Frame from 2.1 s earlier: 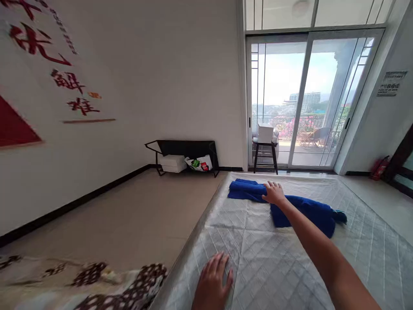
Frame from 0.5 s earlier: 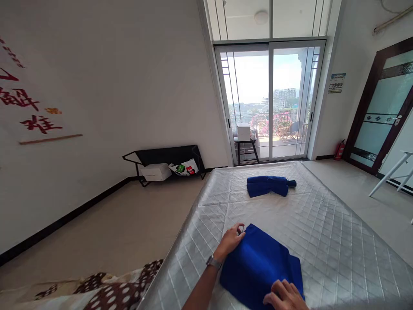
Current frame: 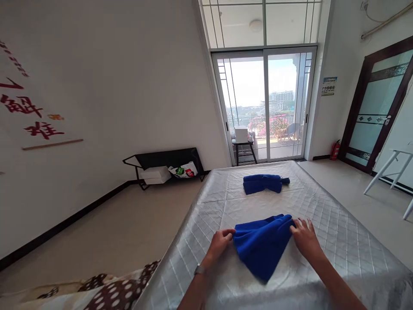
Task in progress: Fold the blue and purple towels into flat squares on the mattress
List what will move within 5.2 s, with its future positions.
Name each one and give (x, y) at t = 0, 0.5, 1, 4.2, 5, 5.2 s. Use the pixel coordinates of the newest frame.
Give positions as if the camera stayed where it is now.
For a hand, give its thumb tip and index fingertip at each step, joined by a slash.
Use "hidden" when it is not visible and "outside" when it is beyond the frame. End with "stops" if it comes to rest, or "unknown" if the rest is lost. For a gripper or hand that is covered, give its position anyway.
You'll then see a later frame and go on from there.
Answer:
blue towel: (263, 242) (255, 238) (261, 228) (258, 235) stops
left hand: (234, 233)/(237, 231) (221, 229)/(223, 227) (164, 218)/(164, 216) (200, 211)/(203, 209) (208, 217)/(211, 213) (209, 217)/(212, 213)
right hand: (277, 244)/(277, 233) (267, 262)/(263, 267) (358, 198)/(355, 195) (296, 204)/(294, 198) (297, 204)/(294, 198) (301, 199)/(298, 197)

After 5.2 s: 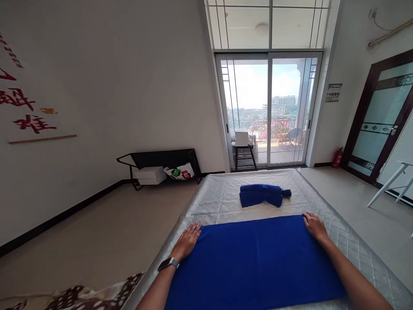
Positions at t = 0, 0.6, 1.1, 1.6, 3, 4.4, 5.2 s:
left hand: (198, 232)/(202, 226) (208, 231)/(209, 223) (213, 234)/(211, 223) unknown
right hand: (304, 216)/(300, 213) (299, 218)/(295, 211) (298, 221)/(297, 212) (230, 235)/(232, 223) (237, 235)/(239, 223) (241, 233)/(243, 222) (308, 219)/(309, 212)

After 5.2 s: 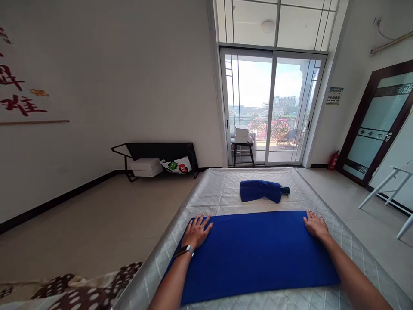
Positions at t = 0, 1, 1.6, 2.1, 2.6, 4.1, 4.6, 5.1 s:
left hand: (211, 224)/(210, 214) (210, 224)/(209, 214) (248, 225)/(247, 215) (208, 245)/(211, 236) (179, 260)/(188, 249) (217, 225)/(217, 216) (201, 227)/(199, 217) (202, 226)/(201, 217)
right hand: (305, 216)/(306, 210) (302, 218)/(303, 211) (302, 218)/(303, 210) (302, 217)/(303, 210) (299, 221)/(299, 213) (258, 224)/(260, 214) (298, 217)/(303, 209) (298, 215)/(302, 209)

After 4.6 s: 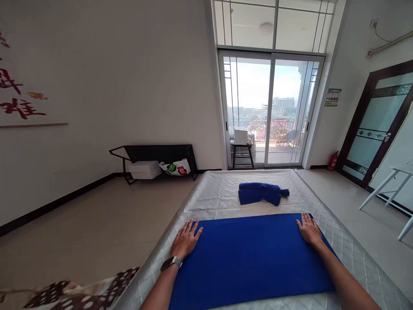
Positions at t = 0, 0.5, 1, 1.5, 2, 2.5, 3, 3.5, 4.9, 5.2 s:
right hand: (298, 219)/(302, 211) (298, 217)/(302, 211) (244, 227)/(247, 217) (299, 216)/(303, 210) (297, 215)/(300, 208) (249, 228)/(250, 217) (302, 218)/(304, 211) (299, 218)/(299, 210) (302, 218)/(303, 211) (268, 222)/(268, 211)

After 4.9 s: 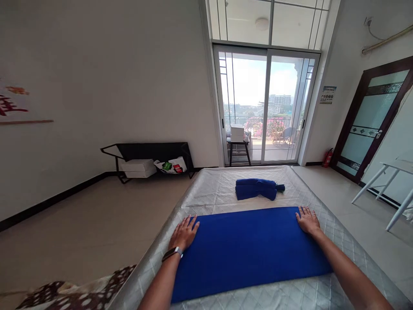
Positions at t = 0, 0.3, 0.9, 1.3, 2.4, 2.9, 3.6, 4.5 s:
left hand: (197, 224)/(195, 215) (196, 224)/(195, 215) (195, 226)/(195, 217) (195, 224)/(198, 218) (202, 228)/(204, 219) (203, 225)/(201, 215) (200, 224)/(200, 215) (200, 265)/(207, 252)
right hand: (297, 212)/(298, 205) (265, 216)/(264, 206) (275, 214)/(276, 206) (294, 212)/(297, 205) (295, 212)/(297, 206) (282, 213)/(283, 205) (297, 231)/(299, 220) (303, 232)/(306, 221)

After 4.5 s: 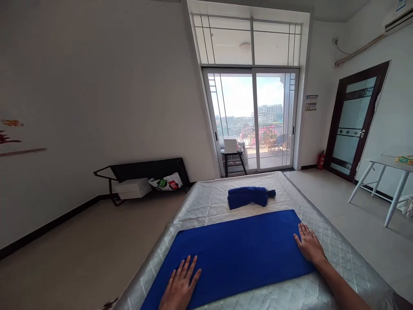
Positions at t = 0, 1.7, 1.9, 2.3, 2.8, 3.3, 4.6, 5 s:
blue towel: (237, 253) (237, 253) (237, 253) (237, 253) (240, 253) (236, 254) (208, 267) (210, 267)
left hand: (193, 281)/(200, 267) (183, 243)/(183, 236) (182, 243)/(184, 236) (212, 235)/(213, 233) (322, 266)/(317, 261) (303, 251)/(307, 250) unknown
right hand: (294, 234)/(297, 224) (292, 210)/(290, 211) (291, 208)/(289, 209) (291, 209)/(289, 209) (291, 209)/(289, 210) (288, 205)/(288, 208) (182, 232)/(176, 232) (191, 220)/(187, 220)

